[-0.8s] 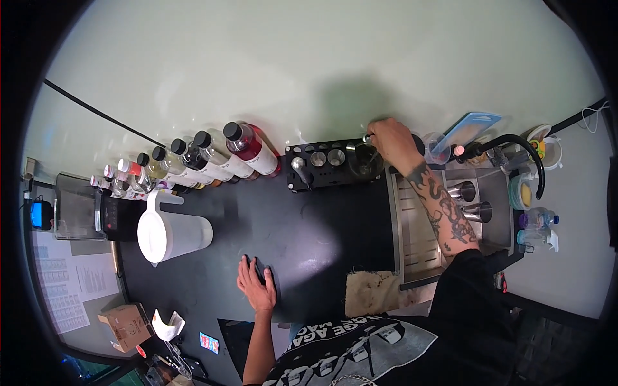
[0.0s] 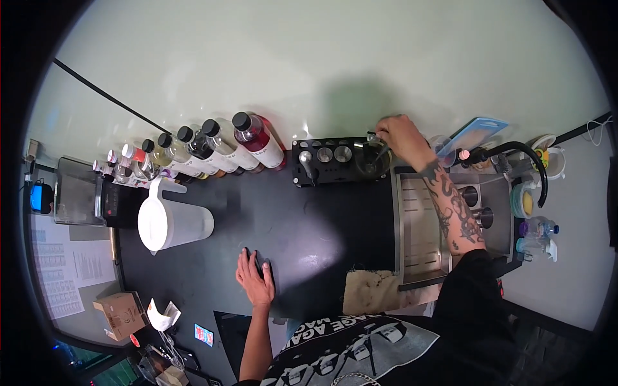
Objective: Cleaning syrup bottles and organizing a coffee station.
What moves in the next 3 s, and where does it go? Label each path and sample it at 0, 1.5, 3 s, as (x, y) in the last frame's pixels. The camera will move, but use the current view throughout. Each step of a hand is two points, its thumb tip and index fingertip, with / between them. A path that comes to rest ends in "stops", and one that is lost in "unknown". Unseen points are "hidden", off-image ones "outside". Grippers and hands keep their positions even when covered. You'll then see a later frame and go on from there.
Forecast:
right hand: (383, 134)/(380, 133) (296, 298)/(281, 275) (235, 316)/(234, 292)

